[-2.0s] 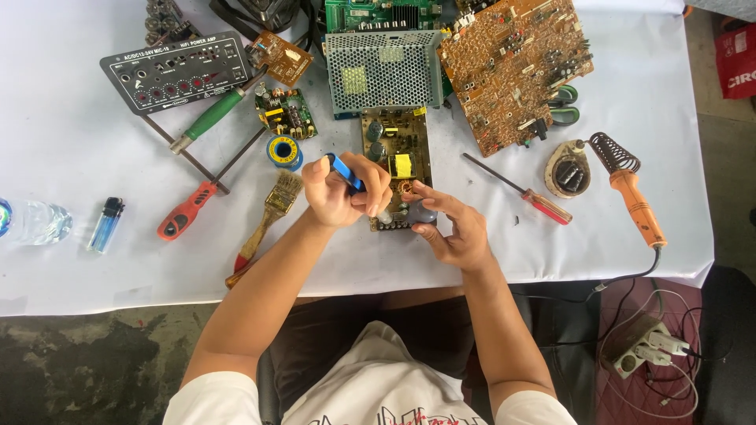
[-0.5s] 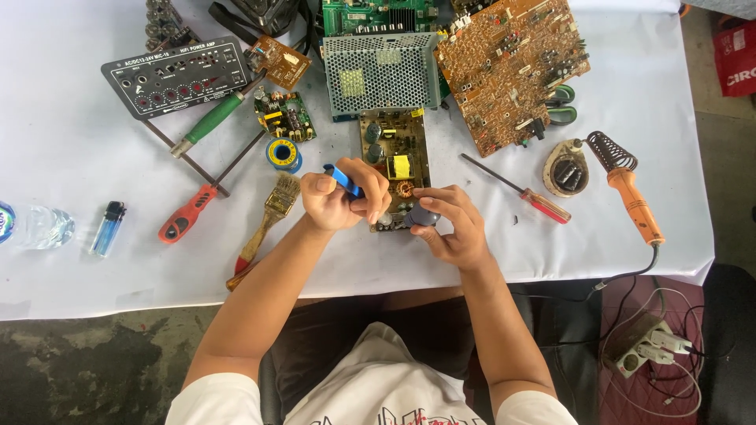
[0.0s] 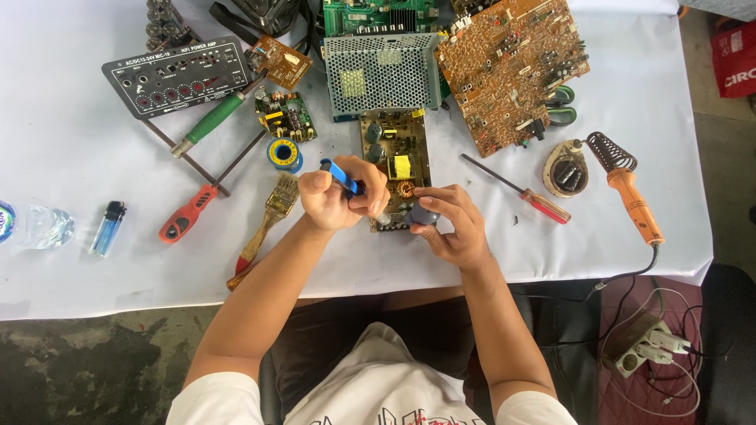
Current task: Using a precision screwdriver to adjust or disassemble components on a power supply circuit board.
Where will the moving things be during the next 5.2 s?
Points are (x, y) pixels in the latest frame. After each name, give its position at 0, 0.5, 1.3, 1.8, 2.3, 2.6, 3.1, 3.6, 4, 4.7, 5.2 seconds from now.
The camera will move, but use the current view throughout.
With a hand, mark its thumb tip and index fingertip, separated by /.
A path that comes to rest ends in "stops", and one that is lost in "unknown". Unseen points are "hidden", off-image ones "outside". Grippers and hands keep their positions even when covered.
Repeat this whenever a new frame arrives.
blue desoldering pump: (350, 185) (353, 189) (352, 187) (351, 186) (350, 184) (346, 178) (346, 177) (347, 177) (347, 177) (348, 179) (340, 173)
gray cylindrical capacitor: (423, 214) (419, 214) (415, 213) (411, 221) (419, 213) (411, 218) (406, 219) (407, 221) (408, 214) (417, 210) (407, 214)
left hand: (326, 185)/(374, 209) (326, 181)/(377, 223) (321, 172)/(373, 223) (321, 173)/(371, 222) (337, 182)/(374, 215) (326, 164)/(371, 201) (319, 155)/(373, 197) (324, 156)/(376, 198) (324, 159)/(375, 199) (333, 170)/(385, 181) (310, 153)/(375, 184)
right hand: (411, 227)/(418, 199) (407, 227)/(412, 201) (410, 231)/(404, 211) (404, 236)/(406, 214) (417, 229)/(416, 210) (406, 233)/(405, 214) (403, 234)/(401, 216) (401, 238)/(406, 217) (401, 228)/(410, 216) (410, 222)/(428, 209) (397, 227)/(413, 213)

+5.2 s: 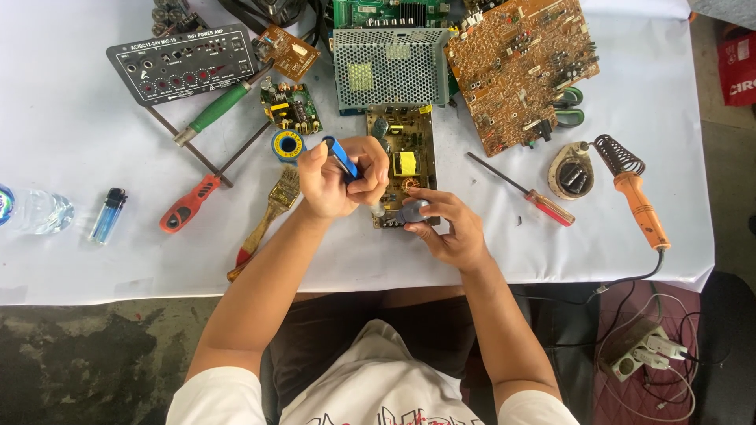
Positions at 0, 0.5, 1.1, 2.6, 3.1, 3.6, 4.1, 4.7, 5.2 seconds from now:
gray cylindrical capacitor: (413, 211) (405, 213) (403, 218) (433, 205) (432, 206) (438, 210) (439, 206) stops
left hand: (319, 146)/(383, 180) (321, 143)/(384, 180) (322, 142)/(386, 180) (329, 150)/(391, 180) (327, 145)/(390, 179) (325, 143)/(389, 179) (326, 143)/(388, 179) (320, 152)/(387, 179) (334, 161)/(392, 173)
right hand: (403, 224)/(420, 211) (399, 234)/(411, 217) (400, 230)/(400, 217) (436, 212)/(433, 194) (434, 215)/(432, 203) (424, 223)/(442, 214) (430, 214)/(444, 213) stops

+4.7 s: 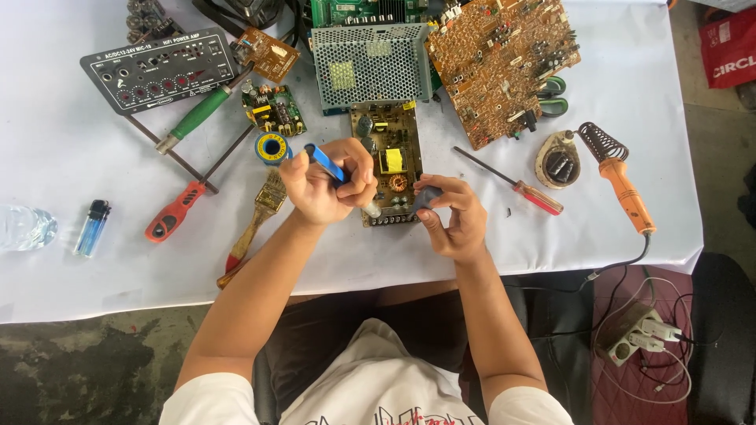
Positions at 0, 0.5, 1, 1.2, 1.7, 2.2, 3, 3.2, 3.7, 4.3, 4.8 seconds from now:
blue desoldering pump: (335, 174) (342, 176) (343, 176) (343, 176) (344, 175) (340, 175) (360, 191) (357, 190) (360, 192) (353, 188) (355, 185)
left hand: (301, 154)/(371, 178) (315, 162)/(376, 172) (311, 158)/(379, 178) (310, 157)/(378, 178) (310, 156)/(378, 179) (303, 157)/(368, 186) (327, 190)/(407, 219) (331, 198)/(392, 221) (349, 201)/(421, 198) (325, 186)/(385, 222) (342, 186)/(392, 208)
right hand: (423, 208)/(433, 205) (420, 210)/(428, 207) (419, 211)/(428, 207) (416, 209)/(426, 204) (419, 213)/(423, 207) (417, 210)/(415, 201) stops

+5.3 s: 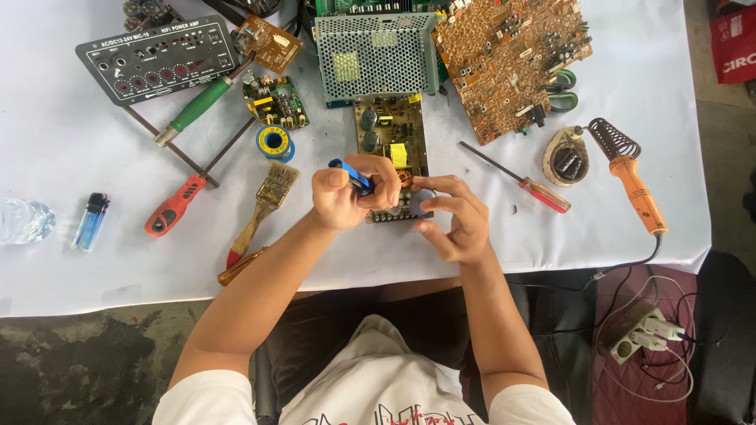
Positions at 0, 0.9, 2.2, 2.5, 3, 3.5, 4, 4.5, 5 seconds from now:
left hand: (345, 178)/(396, 200) (334, 178)/(394, 203) (346, 178)/(394, 189) (340, 174)/(391, 186) (335, 171)/(389, 198) (330, 167)/(387, 195) (330, 167)/(386, 196) (328, 169)/(385, 195) (333, 175)/(386, 200)

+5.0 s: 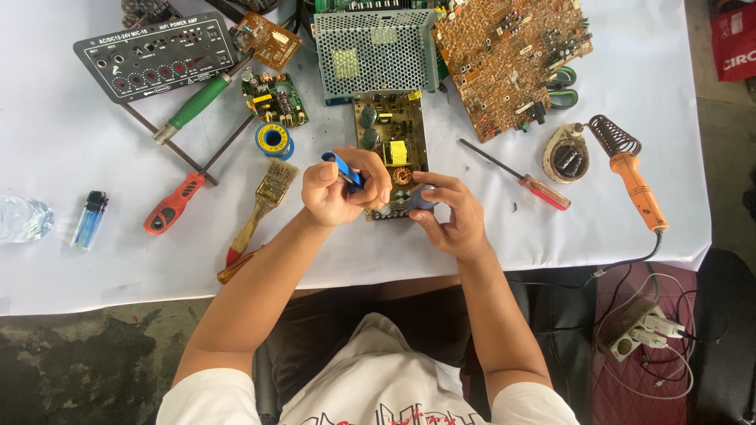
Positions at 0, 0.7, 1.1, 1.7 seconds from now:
left hand: (333, 172)/(386, 198) (331, 162)/(384, 190) (330, 162)/(383, 189) (325, 157)/(382, 187)

